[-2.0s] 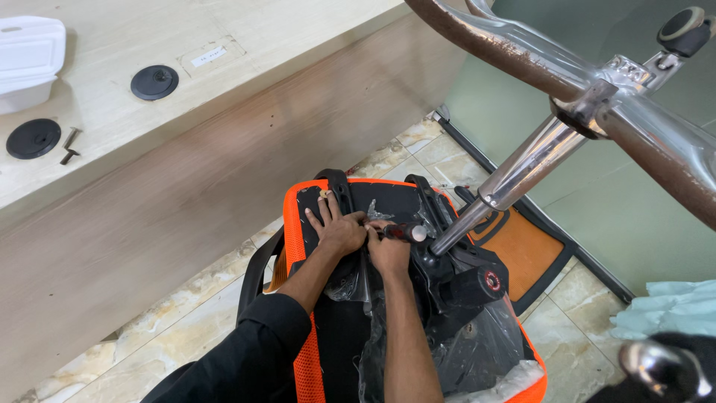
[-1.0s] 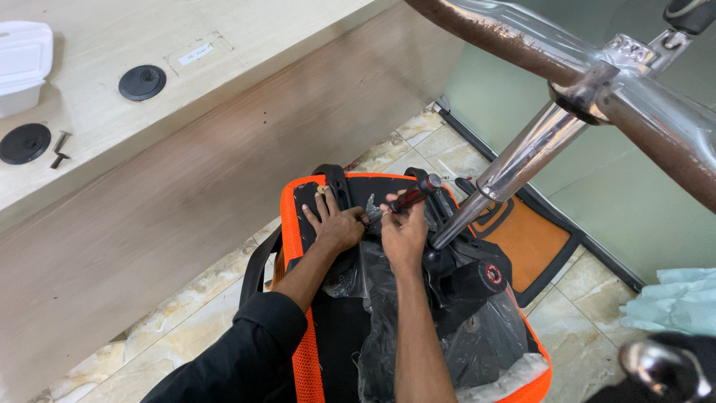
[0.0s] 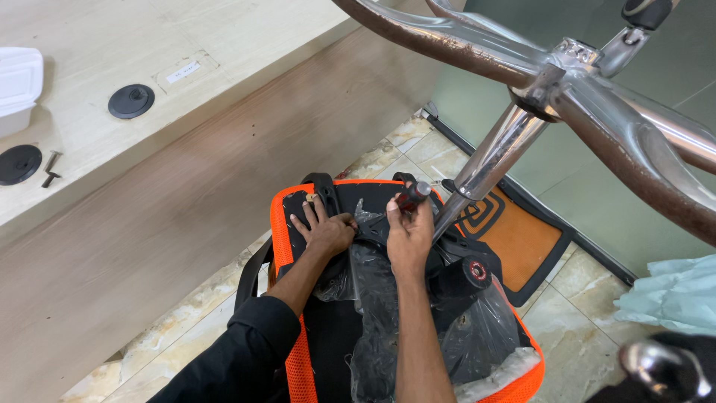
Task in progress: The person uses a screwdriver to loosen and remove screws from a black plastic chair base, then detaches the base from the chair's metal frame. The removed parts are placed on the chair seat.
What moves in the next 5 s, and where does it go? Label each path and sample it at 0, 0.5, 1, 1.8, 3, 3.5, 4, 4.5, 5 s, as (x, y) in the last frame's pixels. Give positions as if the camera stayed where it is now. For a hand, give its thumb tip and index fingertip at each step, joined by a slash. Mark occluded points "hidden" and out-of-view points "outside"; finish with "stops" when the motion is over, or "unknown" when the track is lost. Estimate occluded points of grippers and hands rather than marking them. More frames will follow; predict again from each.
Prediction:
red and black screwdriver: (409, 199) (359, 216) (360, 217) (359, 217) (443, 246) (439, 237) stops
left hand: (355, 224)/(354, 222) (358, 227)/(351, 218) (359, 226)/(351, 218) (362, 232)/(351, 220) (351, 235)/(354, 225) (351, 233)/(355, 226) (354, 246)/(366, 235) (361, 233)/(364, 230) (354, 233)/(358, 232)
right hand: (390, 205)/(407, 185) (357, 228)/(369, 219) (357, 232)/(367, 219) (356, 230)/(365, 219) (434, 242)/(447, 244) (424, 235)/(457, 211) (424, 232)/(431, 224) (417, 240)/(427, 227) (420, 238)/(430, 225)

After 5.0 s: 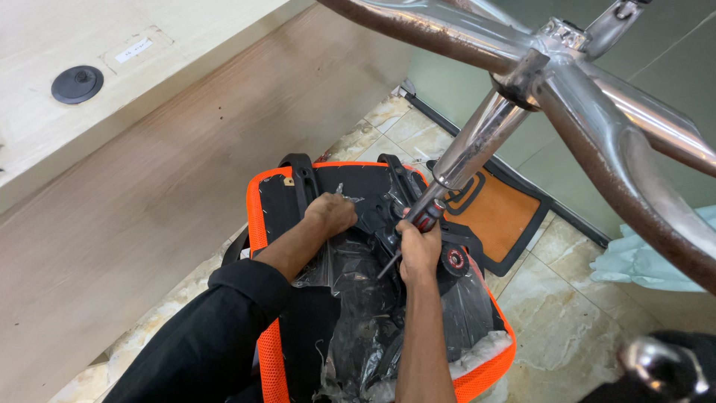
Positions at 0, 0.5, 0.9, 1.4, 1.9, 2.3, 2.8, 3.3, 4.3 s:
red and black screwdriver: (422, 225) (413, 222) (408, 219) (410, 219) (407, 220) (408, 223) (439, 240) (459, 249) (458, 256)
chrome wheeled chair base with black mounting plate: (481, 140) (473, 137) (471, 139) (475, 139) (471, 135) (468, 127) (452, 115) (453, 116) (443, 129)
left hand: (335, 222)/(339, 221) (340, 217)/(342, 218) (337, 222)/(339, 223) (338, 219)/(338, 219) (331, 226)/(337, 219) (329, 214)/(332, 211) (327, 216)/(330, 216) (325, 219)/(331, 209) (333, 190)/(331, 188)
right hand: (401, 225)/(411, 211) (394, 229)/(405, 211) (390, 231)/(411, 207) (392, 231)/(413, 210) (390, 229)/(413, 208) (391, 237)/(411, 203) (437, 237)/(453, 229) (429, 254)/(449, 245) (414, 266)/(433, 255)

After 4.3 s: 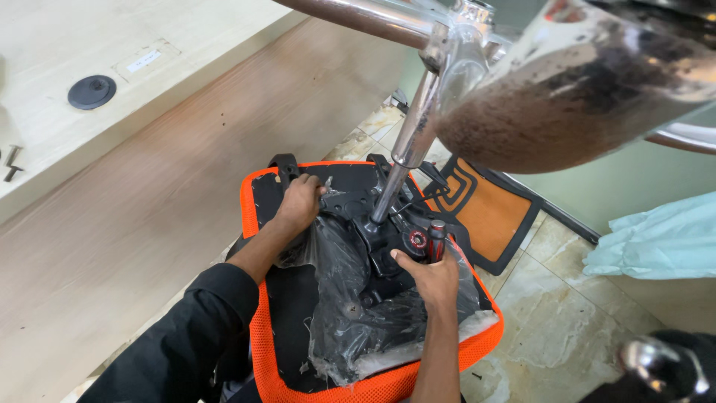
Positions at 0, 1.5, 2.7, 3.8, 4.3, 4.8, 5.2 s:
red and black screwdriver: (436, 245) (435, 249) (425, 239) (439, 228) (437, 248) (467, 267) (465, 238)
chrome wheeled chair base with black mounting plate: (420, 125) (417, 138) (404, 130) (449, 108) (466, 116) (459, 103) (449, 121)
single dark metal screw: hidden (63, 160) (5, 170) (5, 170) hidden hidden hidden
left hand: (322, 187)/(319, 186) (66, 162)/(70, 158) (321, 240)/(321, 213) (352, 238)/(351, 201) (367, 243)/(362, 207) (384, 237)/(375, 205) (400, 220)/(386, 194)
right hand: (395, 255)/(413, 245) (397, 256)/(412, 259) (387, 250)/(404, 243) (404, 222)/(417, 215) (398, 247)/(431, 229) (442, 263)/(439, 262) (448, 234)/(462, 233)

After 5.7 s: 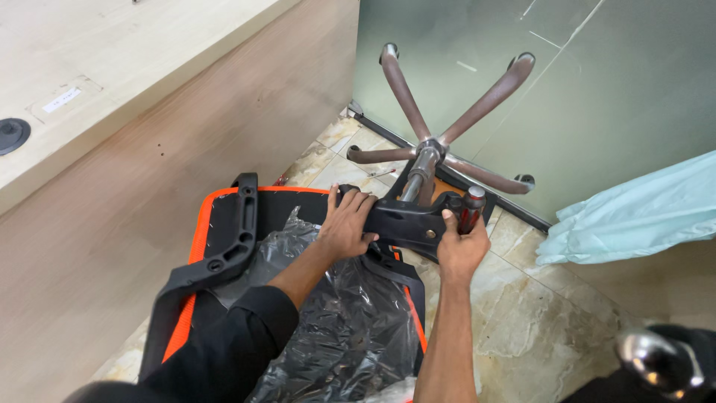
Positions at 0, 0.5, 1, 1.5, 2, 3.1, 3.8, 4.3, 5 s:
red and black screwdriver: (470, 214) (504, 212) (509, 225) (496, 260) (502, 283) outside (563, 392) (553, 371) (508, 307)
chrome wheeled chair base with black mounting plate: (423, 174) (436, 208) (434, 224) (437, 240) (434, 248) (500, 333) (490, 311) (490, 302) (495, 211)
orange and black chair seat with armrests: (308, 302) (291, 282) (290, 278) (293, 281) (283, 275) (273, 279) (277, 280) (296, 280) (310, 279)
left hand: (375, 241)/(372, 197) (368, 274)/(365, 237) (372, 274)/(366, 236) (372, 271)/(365, 240) (352, 256)/(339, 227) (334, 251)/(320, 224) (344, 260)/(330, 229) (363, 269)/(365, 236) (378, 281)/(375, 247)
right hand: (446, 213)/(455, 210) (475, 211)/(481, 212) (480, 234)/(495, 222) (474, 270)/(487, 253) (473, 284)/(483, 279) outside (534, 370)/(540, 381) (533, 361)/(538, 372) (490, 302)/(494, 300)

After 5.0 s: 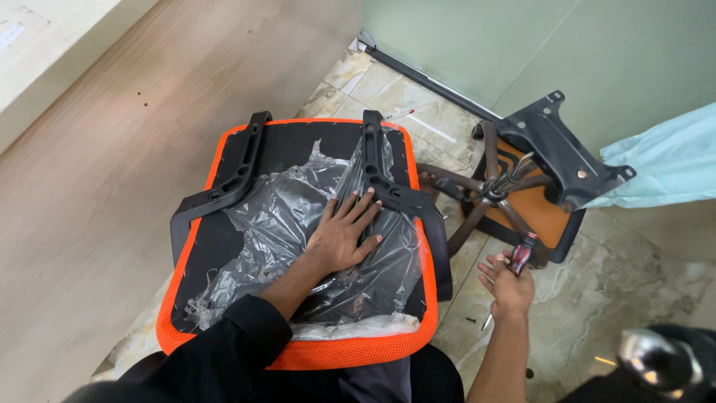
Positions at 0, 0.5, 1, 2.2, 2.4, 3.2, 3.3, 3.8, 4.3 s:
red and black screwdriver: (518, 261) (436, 222) (448, 225) (448, 208) (452, 206) (269, 179) (270, 179) (246, 210) (251, 207)
orange and black chair seat with armrests: (308, 240) (312, 236) (333, 226) (307, 249) (307, 248) (302, 243) (296, 241) (304, 247) (304, 247)
left hand: (379, 239)/(376, 203) (383, 246)/(381, 217) (252, 178)/(214, 160) (189, 274)/(165, 269) (188, 271)/(163, 268) (237, 230)/(218, 205) (231, 221)/(220, 210) outside outside
right hand: (499, 256)/(503, 253) (428, 233)/(447, 221) (442, 236)/(467, 226) (433, 211)/(439, 213) (435, 211)/(440, 212) (259, 190)/(260, 190) (269, 190)/(264, 190) (236, 221)/(247, 225) (240, 215)/(248, 217)

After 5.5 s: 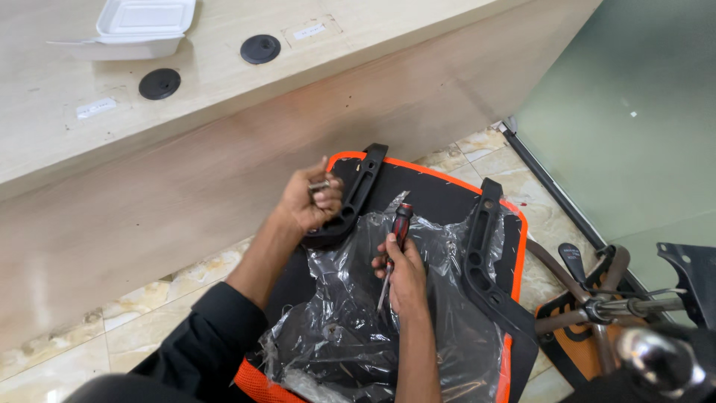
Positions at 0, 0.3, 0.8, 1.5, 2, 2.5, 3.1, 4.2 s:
red and black screwdriver: (398, 233) (399, 241) (396, 257) (410, 286) (421, 314) (440, 315) (413, 295) (446, 305)
orange and black chair seat with armrests: (392, 285) (392, 285) (392, 285) (392, 285) (392, 285) (380, 282) (373, 302) (386, 291)
bunch of metal screws: (320, 187) (372, 240) (378, 254) (368, 284) (382, 338) (309, 299) hidden hidden
left hand: (324, 158)/(325, 177) (370, 225)/(377, 228) (383, 250)/(388, 246) (374, 269)/(385, 266) (380, 330)/(388, 313) (319, 287)/(309, 269) (370, 292)/(366, 280) (341, 290)/(322, 263)
right hand: (391, 236)/(387, 242) (378, 248)/(386, 247) (376, 267)/(389, 261) (394, 303)/(407, 289) (408, 336)/(421, 318) (429, 332)/(442, 320) (409, 310)/(426, 297) (439, 327)/(456, 314)

